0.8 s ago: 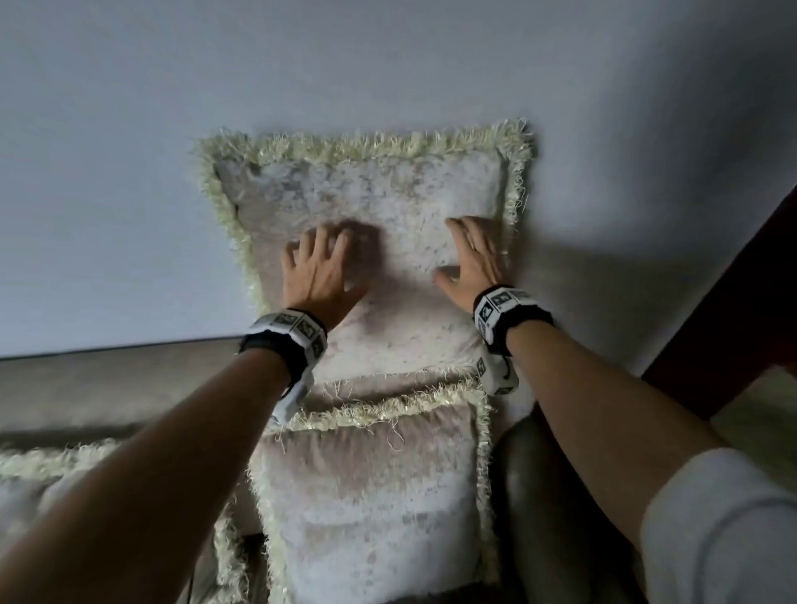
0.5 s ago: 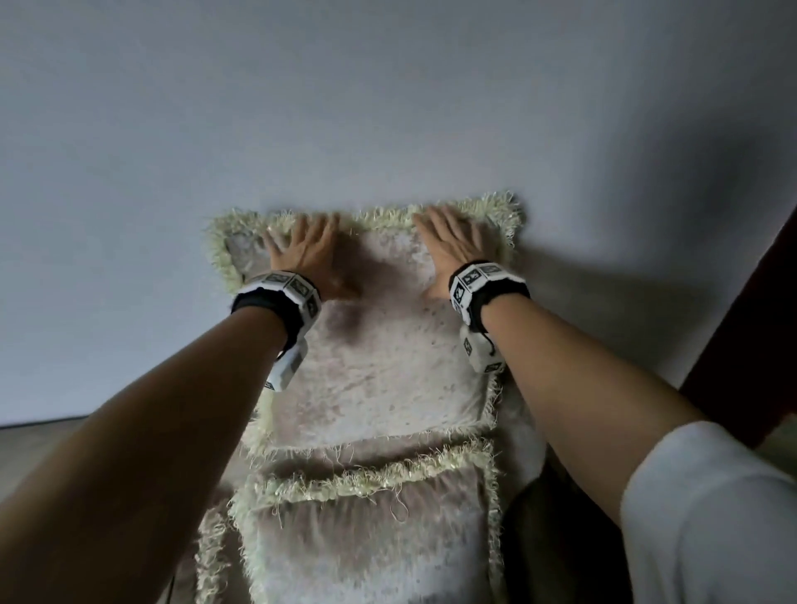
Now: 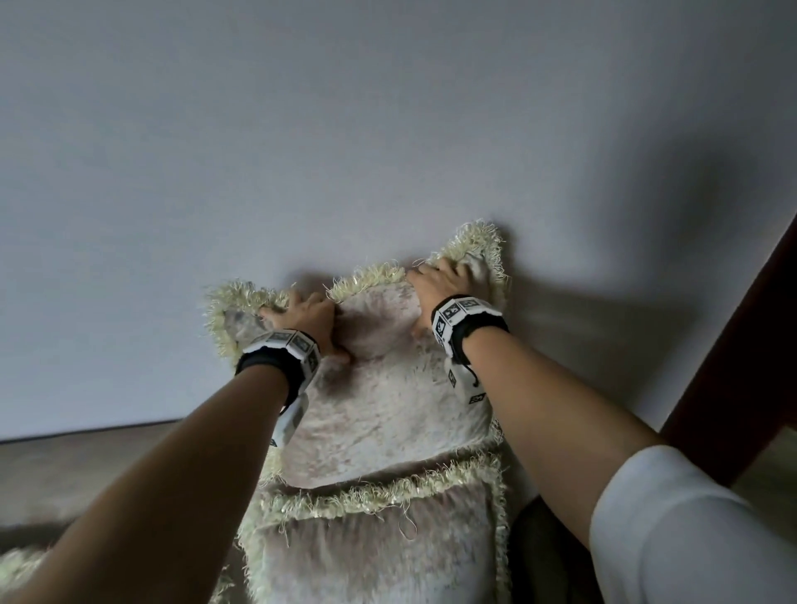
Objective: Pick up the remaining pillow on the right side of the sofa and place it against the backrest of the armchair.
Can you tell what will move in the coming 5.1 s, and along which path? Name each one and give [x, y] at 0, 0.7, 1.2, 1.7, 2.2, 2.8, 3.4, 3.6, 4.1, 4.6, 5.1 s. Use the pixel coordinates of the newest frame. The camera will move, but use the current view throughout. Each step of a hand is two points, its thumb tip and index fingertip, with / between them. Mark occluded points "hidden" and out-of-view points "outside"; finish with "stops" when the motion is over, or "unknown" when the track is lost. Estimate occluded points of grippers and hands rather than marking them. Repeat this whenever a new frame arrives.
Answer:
beige fringed pillow: [374, 374] [178, 528] hidden hidden hidden hidden hidden hidden hidden hidden hidden
left hand: [354, 361]/[333, 320] [144, 447]/[87, 462] unknown
right hand: [426, 324]/[413, 277] [283, 380]/[274, 355] outside unknown

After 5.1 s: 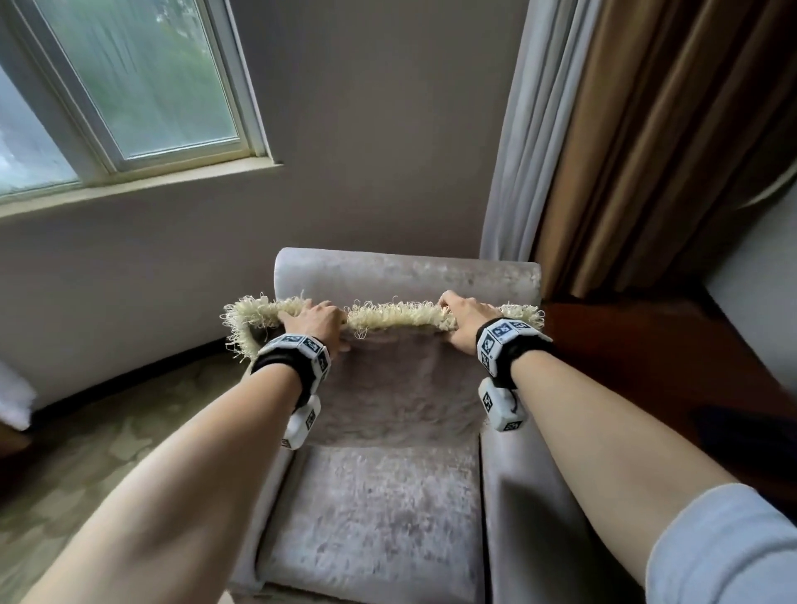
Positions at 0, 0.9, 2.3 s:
beige fringed pillow: [389, 377] [386, 341] [391, 353]
left hand: [345, 351]/[336, 340] [353, 311]/[356, 303] [375, 406]/[387, 387]
right hand: [451, 335]/[442, 311] [436, 314]/[435, 309] [391, 401]/[393, 375]

